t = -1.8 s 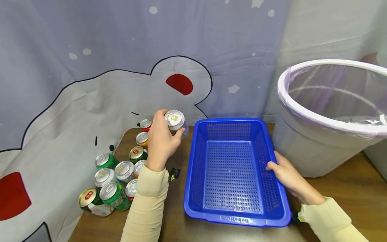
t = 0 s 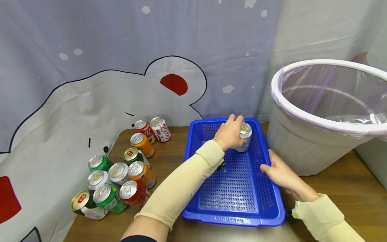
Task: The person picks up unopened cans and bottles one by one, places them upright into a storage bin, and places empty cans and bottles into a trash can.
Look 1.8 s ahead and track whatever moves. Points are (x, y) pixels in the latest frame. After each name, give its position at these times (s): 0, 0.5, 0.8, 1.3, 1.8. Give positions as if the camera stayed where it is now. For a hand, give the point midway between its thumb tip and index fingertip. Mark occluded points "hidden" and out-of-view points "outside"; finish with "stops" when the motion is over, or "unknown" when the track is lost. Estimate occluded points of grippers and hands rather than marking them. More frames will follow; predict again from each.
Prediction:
left hand: (243, 131) (243, 132) (242, 133) (243, 129) (230, 118)

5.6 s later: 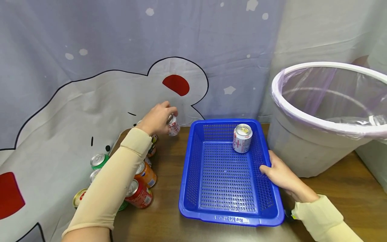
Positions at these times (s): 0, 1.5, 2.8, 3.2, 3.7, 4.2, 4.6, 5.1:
white and red Coca-Cola can: (172, 126) (215, 136) (227, 139) stops
left hand: (174, 123) (215, 133) (228, 132) (228, 136) (228, 135) (226, 131) (216, 124) (184, 115)

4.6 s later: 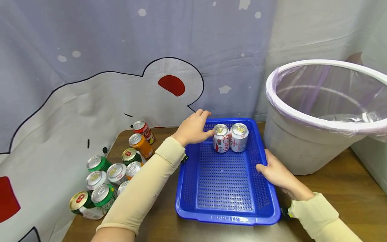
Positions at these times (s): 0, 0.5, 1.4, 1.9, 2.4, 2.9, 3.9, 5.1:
red soda can: (144, 132) (144, 132) (144, 132) (144, 132) (148, 135) (149, 133) (171, 116) (196, 134)
left hand: (212, 123) (180, 115) (148, 120) (146, 123) (144, 124) (148, 125) (172, 113) (196, 129)

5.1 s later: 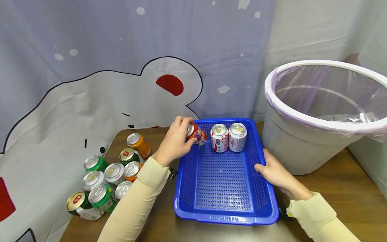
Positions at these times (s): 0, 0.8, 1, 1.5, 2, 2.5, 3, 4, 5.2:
red soda can: (197, 134) (201, 137) stops
left hand: (195, 129) (200, 132) (200, 133) (203, 133) (205, 133) (204, 131) (203, 134) (202, 133) (182, 150)

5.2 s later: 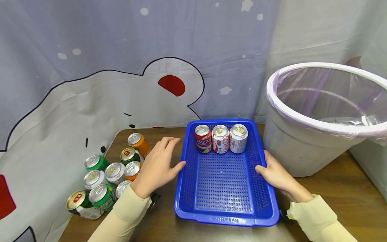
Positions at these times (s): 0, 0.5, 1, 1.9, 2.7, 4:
red soda can: (123, 189) (123, 189) (123, 189) (133, 191) (134, 191) (139, 195)
left hand: (183, 150) (153, 164) (131, 182) (128, 191) (129, 191) (134, 194)

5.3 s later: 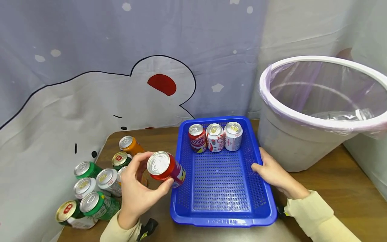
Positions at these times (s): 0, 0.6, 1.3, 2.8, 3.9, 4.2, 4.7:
red soda can: (166, 169) (199, 153) (230, 154) (237, 152) stops
left hand: (164, 166) (199, 150) (231, 153) (237, 147) (237, 147) (233, 148) (219, 148)

